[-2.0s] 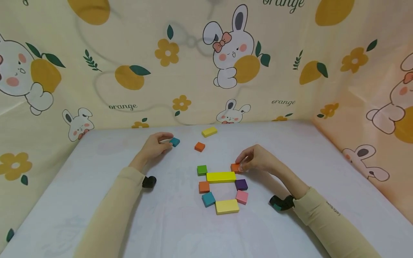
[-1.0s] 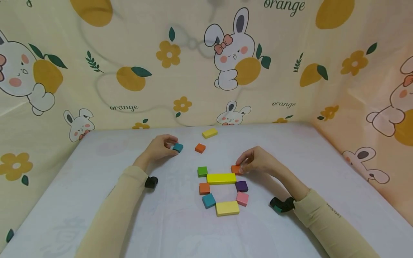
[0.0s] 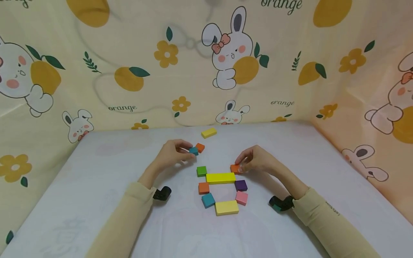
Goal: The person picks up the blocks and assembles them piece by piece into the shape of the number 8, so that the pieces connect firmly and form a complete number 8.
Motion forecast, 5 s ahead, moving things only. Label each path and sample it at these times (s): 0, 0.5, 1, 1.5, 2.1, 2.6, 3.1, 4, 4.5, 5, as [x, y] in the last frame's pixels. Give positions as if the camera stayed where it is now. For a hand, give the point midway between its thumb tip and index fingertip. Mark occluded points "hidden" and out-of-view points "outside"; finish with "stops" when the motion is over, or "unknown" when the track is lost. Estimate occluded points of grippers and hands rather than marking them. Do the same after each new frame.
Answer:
small teal block: [194, 151] [200, 158] [203, 160] stops
small orange block: [200, 148] [200, 148] [200, 148] [200, 148] [200, 148] [200, 148] [200, 148] [200, 147] [200, 148] [212, 146]
left hand: [197, 152] [203, 157] [205, 157] [205, 158] [206, 159] [203, 152] [198, 143] [202, 146] [202, 147] [214, 145]

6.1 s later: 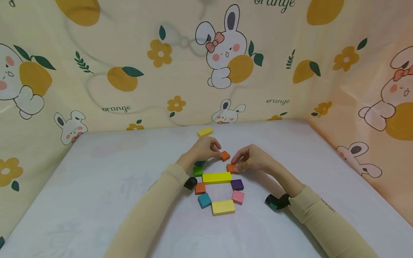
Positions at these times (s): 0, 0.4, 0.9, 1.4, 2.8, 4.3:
left hand: [225, 152] [227, 153] [227, 155] [227, 156] [206, 187] [202, 171]

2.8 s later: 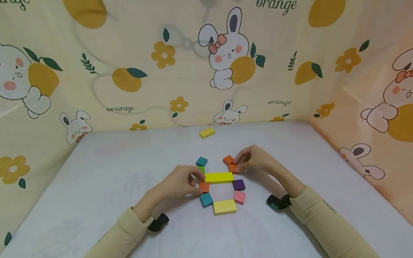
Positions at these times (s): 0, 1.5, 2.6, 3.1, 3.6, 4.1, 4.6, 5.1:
left hand: [207, 186] [204, 171] stops
right hand: [239, 166] [239, 166] [240, 166] [240, 166] [242, 159] [227, 134] [217, 129] [214, 129]

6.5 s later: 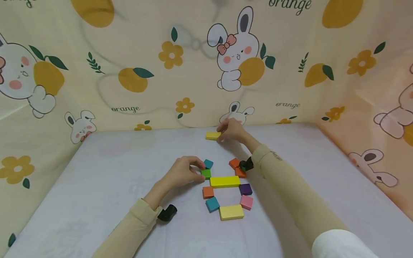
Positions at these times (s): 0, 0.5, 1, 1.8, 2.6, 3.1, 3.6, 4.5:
pale yellow rectangular block: [213, 135] [219, 141] [223, 148] [221, 155] [221, 159] stops
right hand: [221, 135] [228, 141] [232, 148] [229, 153] [230, 155] [231, 154] [239, 159] [239, 155]

